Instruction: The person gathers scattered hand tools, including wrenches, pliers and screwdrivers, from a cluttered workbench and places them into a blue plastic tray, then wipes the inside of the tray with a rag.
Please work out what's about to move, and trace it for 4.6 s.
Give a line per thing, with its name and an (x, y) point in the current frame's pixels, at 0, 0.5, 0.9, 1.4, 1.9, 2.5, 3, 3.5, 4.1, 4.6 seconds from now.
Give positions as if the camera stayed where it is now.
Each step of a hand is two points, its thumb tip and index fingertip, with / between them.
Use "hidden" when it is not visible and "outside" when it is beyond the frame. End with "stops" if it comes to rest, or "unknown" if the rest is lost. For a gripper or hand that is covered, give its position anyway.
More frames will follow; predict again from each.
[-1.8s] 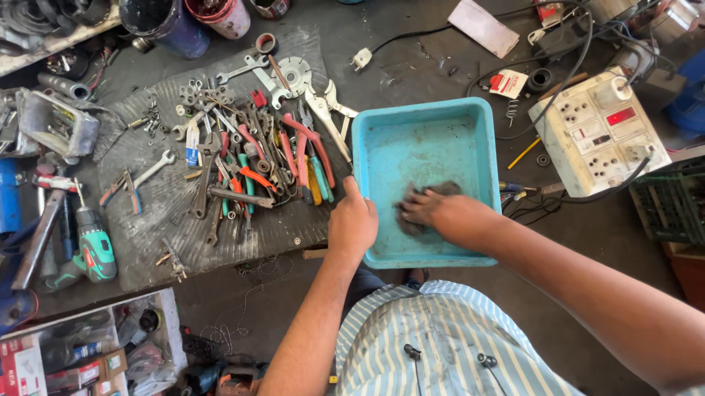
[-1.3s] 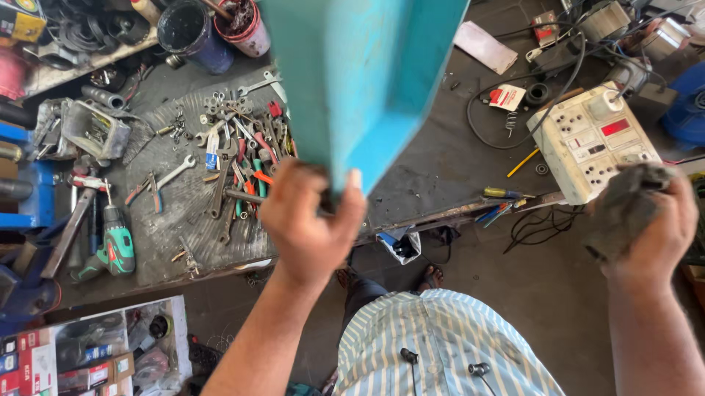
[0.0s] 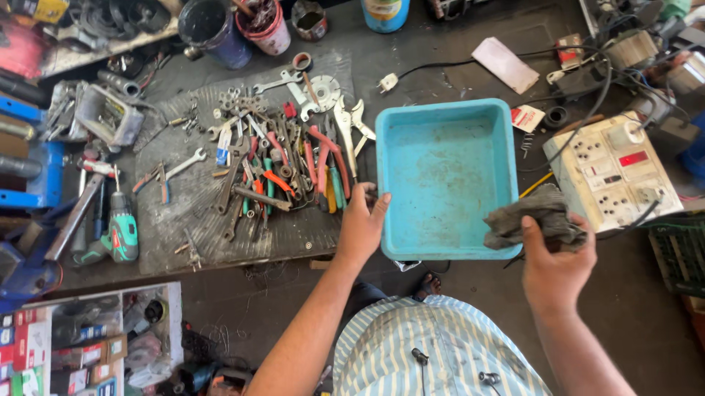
dirty grey rag: (531, 222) (432, 183) (398, 201) (185, 238) (170, 199) stops
yellow-handled pliers: (331, 192) (331, 192) (331, 192) (331, 192) (331, 192) (350, 189) (378, 199) (466, 231) (419, 220) (425, 215)
pink-handled combination pliers: (326, 143) (326, 143) (326, 143) (326, 143) (326, 143) (344, 134) (355, 139) (454, 181) (434, 195) (443, 198)
red-handled cutting pliers: (313, 161) (313, 161) (313, 161) (313, 161) (313, 161) (313, 161) (323, 136) (427, 167) (402, 159) (402, 157)
teal-handled pliers: (338, 189) (338, 189) (338, 189) (338, 189) (338, 189) (366, 201) hidden hidden hidden hidden
left hand: (391, 199)/(373, 189) (398, 221)/(383, 198) (371, 245)/(371, 218) (180, 225)/(184, 236) (193, 214)/(165, 187) (267, 231)/(269, 213) (324, 161)/(326, 147) (403, 199)/(389, 170) (404, 226)/(419, 206) (443, 251)/(431, 220)
right hand: (528, 220)/(552, 211) (442, 220)/(424, 196) (412, 231)/(411, 216) (321, 211)/(328, 193) (305, 164)/(327, 129) (341, 162)/(361, 151) (358, 165)/(353, 150) (459, 198)/(444, 200) (436, 224)/(451, 188) (448, 211)/(457, 214)

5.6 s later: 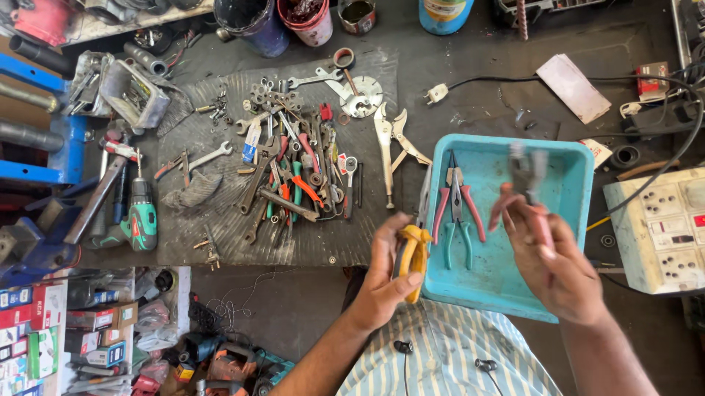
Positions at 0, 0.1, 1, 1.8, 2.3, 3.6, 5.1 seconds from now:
pink-handled combination pliers: (525, 198) (552, 201) (480, 203) (437, 186) stops
red-handled cutting pliers: (455, 194) (455, 194) (448, 191) (411, 197) stops
small pink-handled pliers: (305, 146) (305, 146) (305, 146) (297, 140) (292, 136) (423, 210) (405, 202)
left hand: (416, 275)/(406, 216) (419, 273)/(394, 206) (476, 254)/(463, 212) (311, 142)/(301, 139) (302, 134)/(292, 139) (438, 231)/(420, 243) (306, 182)/(280, 168)
right hand: (537, 244)/(527, 201) (558, 246)/(545, 199) (479, 236)/(488, 206) (428, 247)/(420, 204) (436, 257)/(439, 208) (440, 225)/(435, 196) (447, 228)/(454, 229)

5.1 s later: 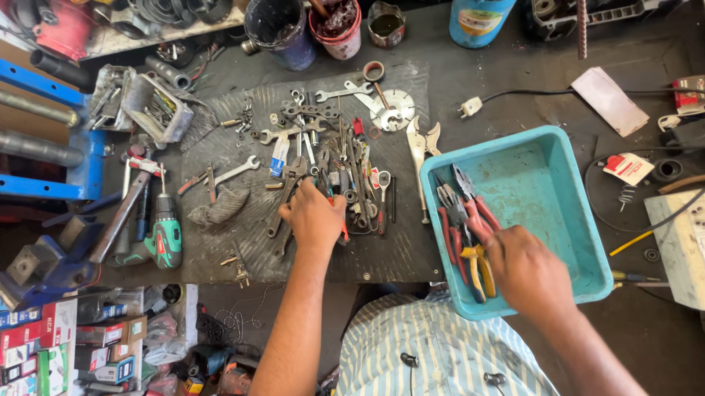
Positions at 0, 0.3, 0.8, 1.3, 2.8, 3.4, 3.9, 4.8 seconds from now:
yellow-handled pliers: (474, 259) (474, 259) (474, 259) (503, 251) (543, 239) (479, 236) (496, 274) (473, 259)
pink-handled combination pliers: (474, 206) (474, 206) (474, 206) (501, 228) (533, 200) (474, 195) stops
red-handled cutting pliers: (447, 218) (447, 218) (447, 218) (458, 251) (472, 226) (457, 232) hidden hidden
teal-handled pliers: hidden hidden hidden hidden (527, 213) hidden hidden (457, 255)
orange-handled pliers: (334, 204) (314, 191) (429, 221) (429, 198) (420, 183) (423, 242) (434, 230) (453, 211)
left hand: (337, 196)/(310, 183) (312, 179)/(289, 162) (434, 232)/(428, 212) (488, 219)/(491, 214) (468, 207)/(473, 208) (451, 213)/(432, 185) (479, 229)/(459, 189) (454, 249)/(433, 204)
right hand: (489, 243)/(494, 244) (503, 225)/(499, 230) (476, 255)/(511, 209) (492, 269)/(519, 224) (533, 241)/(533, 234) (461, 254)/(479, 208) (492, 238)/(493, 200) (475, 214)/(479, 183)

